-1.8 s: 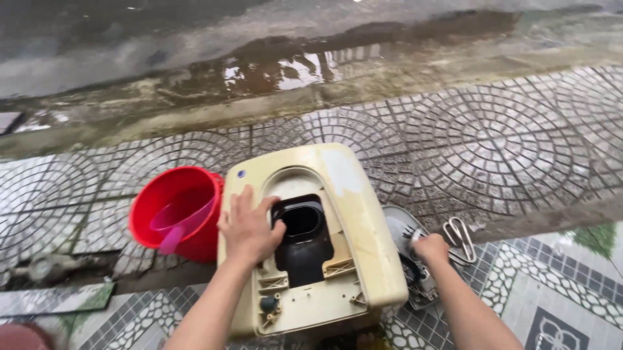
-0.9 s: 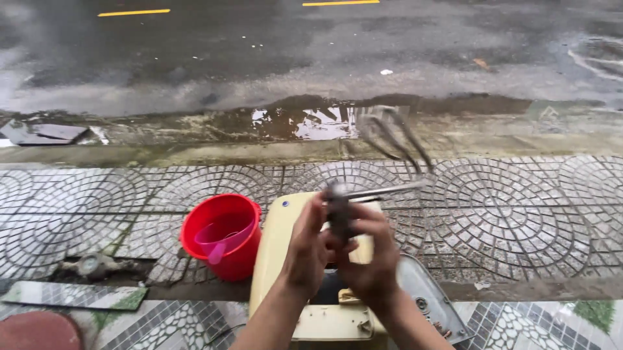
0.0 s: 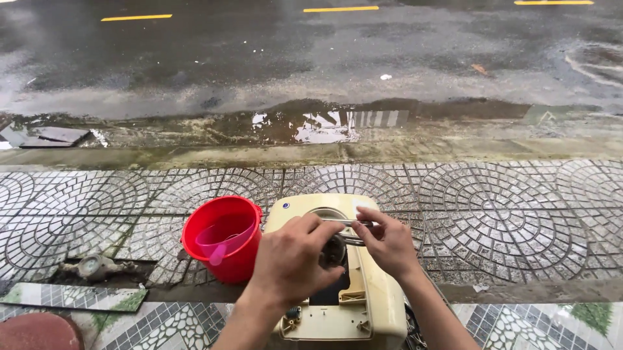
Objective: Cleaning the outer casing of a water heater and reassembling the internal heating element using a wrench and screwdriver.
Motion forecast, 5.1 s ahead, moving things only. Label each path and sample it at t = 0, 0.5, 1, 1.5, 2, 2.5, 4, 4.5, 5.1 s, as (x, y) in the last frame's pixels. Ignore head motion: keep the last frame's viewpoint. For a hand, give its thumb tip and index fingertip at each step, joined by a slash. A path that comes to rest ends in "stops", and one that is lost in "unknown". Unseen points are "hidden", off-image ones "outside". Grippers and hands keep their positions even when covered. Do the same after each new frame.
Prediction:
metal heating element with oval flange: (339, 235) (356, 220) (349, 224) (343, 202) (326, 199) (377, 166) (377, 202) stops
grey plastic cover panel: (421, 316) (421, 316) (421, 316) (421, 316) (421, 316) (421, 316) (416, 266) (416, 276) (413, 288)
left hand: (343, 266)/(339, 230) (366, 227)/(350, 194) (333, 215)/(339, 207) (319, 210)/(326, 204) (305, 206)/(310, 197) (344, 166)/(352, 155) (353, 200)/(360, 193) stops
right hand: (354, 225)/(358, 209) (354, 243)/(349, 243) (365, 245)/(360, 231) (405, 196)/(409, 184) (419, 311)/(413, 295) (429, 311)/(422, 312) (428, 334)/(413, 329) (428, 335)/(430, 335) outside

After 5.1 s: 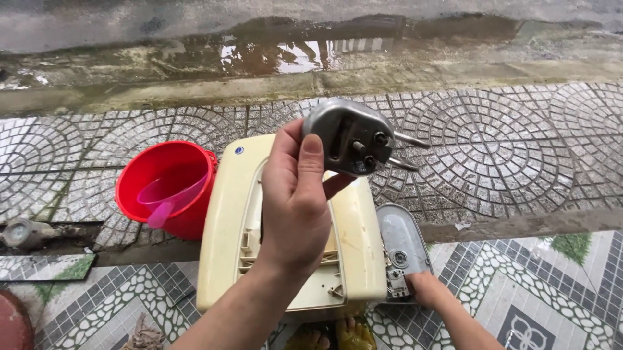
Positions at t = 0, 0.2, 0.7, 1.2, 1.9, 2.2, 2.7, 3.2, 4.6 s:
metal heating element with oval flange: (354, 139) (352, 141) (355, 144) (371, 133) (338, 111) (348, 129) (360, 138) (368, 136) (312, 146)
small copper pin: hidden hidden (416, 258) (443, 163) (365, 119) (361, 139) (369, 136) hidden hidden
left hand: (316, 138)/(329, 126) (315, 139)/(329, 127) (317, 141)/(331, 129) (359, 147)/(351, 133) (327, 130)/(319, 118) (335, 139)/(332, 130) (352, 147)/(351, 138) (363, 138)/(359, 133) (319, 149)/(306, 109)
right hand: (413, 297)/(409, 293) (418, 293)/(413, 282) (416, 263)/(410, 257) (432, 158)/(441, 161) (360, 111)/(375, 117) (368, 133)/(378, 130) (370, 145)/(378, 130) (370, 131)/(383, 109) (307, 146)/(315, 112)

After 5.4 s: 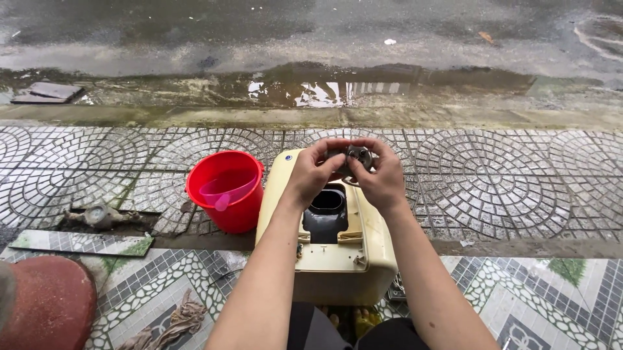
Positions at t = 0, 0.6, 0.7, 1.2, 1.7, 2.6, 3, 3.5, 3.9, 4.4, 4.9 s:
right hand: (348, 158)/(351, 144) (350, 165)/(354, 144) (351, 167)/(355, 143) (355, 157)/(362, 143) (356, 158)/(364, 144) (358, 152)/(366, 141) (359, 152)/(367, 141) (337, 169)/(350, 147) (335, 168)/(347, 146) (351, 161)/(360, 142) (369, 154)/(371, 137)

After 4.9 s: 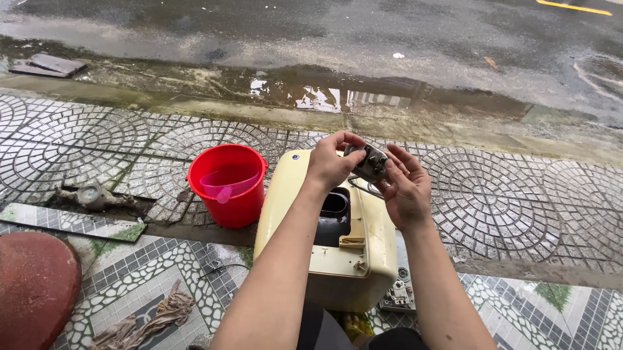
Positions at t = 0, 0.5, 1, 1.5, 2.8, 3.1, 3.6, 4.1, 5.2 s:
metal heating element with oval flange: (368, 165) (367, 167) (366, 171) (361, 172) (372, 156) (379, 153) (392, 136) (397, 138) (403, 148)
left hand: (363, 154)/(363, 142) (361, 149)/(372, 146) (355, 152)/(377, 147) (364, 143)/(381, 137) (368, 134)/(377, 128) (373, 132)/(379, 127) (382, 119)/(390, 111) (389, 114)/(398, 108) (395, 132)/(412, 119)
right hand: (388, 162)/(390, 145) (378, 166)/(387, 145) (377, 159)/(382, 150) (384, 162)/(385, 144) (371, 159)/(394, 145) (371, 159)/(396, 149) (378, 148)/(404, 149) (410, 141)/(419, 137) (412, 136)/(420, 138)

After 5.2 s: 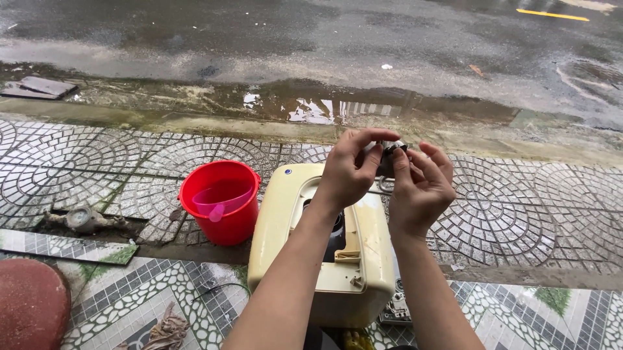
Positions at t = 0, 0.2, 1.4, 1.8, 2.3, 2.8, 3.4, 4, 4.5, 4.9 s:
metal heating element with oval flange: (388, 161) (378, 161) (368, 203) (368, 207) (366, 190) (368, 188) (367, 177) (387, 189) (414, 188) (408, 187)
small copper pin: hidden hidden hidden hidden hidden hidden hidden (375, 186) (390, 186) (401, 186)
left hand: (379, 146)/(395, 134) (373, 147)/(384, 123) (368, 179)/(381, 164) (367, 182)/(370, 173) (367, 161)/(364, 157) (356, 141)/(367, 152) (360, 156)/(351, 149) (382, 177)/(365, 156) (413, 177)/(394, 159) (407, 179)/(393, 164)
right hand: (396, 150)/(404, 151) (389, 153)/(396, 151) (376, 174)/(401, 167) (376, 174)/(397, 169) (367, 171)/(388, 160) (369, 167)/(389, 162) (356, 172)/(375, 161) (409, 187)/(418, 163) (434, 166)/(427, 169) (450, 193)/(454, 187)

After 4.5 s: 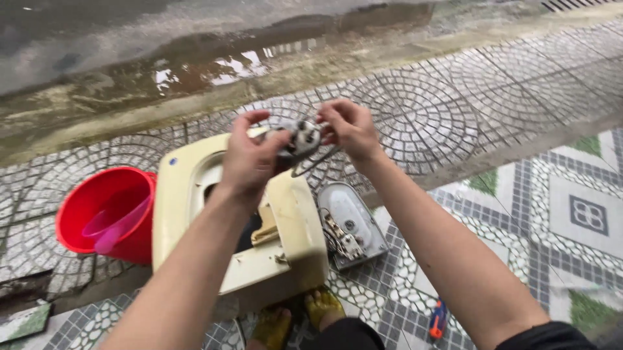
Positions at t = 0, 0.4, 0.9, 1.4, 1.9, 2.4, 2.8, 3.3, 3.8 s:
metal heating element with oval flange: (300, 143) (299, 142) (303, 148) (299, 146) (313, 145) (272, 143) (170, 133) (216, 153) (243, 150)
grey plastic cover panel: (349, 224) (349, 224) (349, 224) (349, 224) (369, 227) stops
small copper pin: (275, 149) (291, 142) (293, 153) (289, 151) (302, 147) (263, 144) (232, 149) (195, 155) (224, 152)
white thermostat with wire probe: (350, 246) (350, 246) (350, 246) (342, 244) (335, 244) (322, 244) (296, 242) (365, 242) (379, 211)
left hand: (291, 131)/(267, 113) (292, 133)/(276, 118) (290, 143)/(279, 130) (286, 139)/(273, 124) (300, 137)/(290, 122) (260, 132)/(251, 113) (148, 132)/(131, 115) (189, 152)/(169, 137) (217, 147)/(200, 134)
right hand: (322, 105)/(318, 110) (364, 124)/(367, 116) (342, 239)/(338, 236) (345, 242)/(347, 243) (345, 267)/(354, 246) (354, 211)/(362, 205) (369, 156)/(372, 156) (371, 260)/(372, 243) (382, 219)/(385, 211)

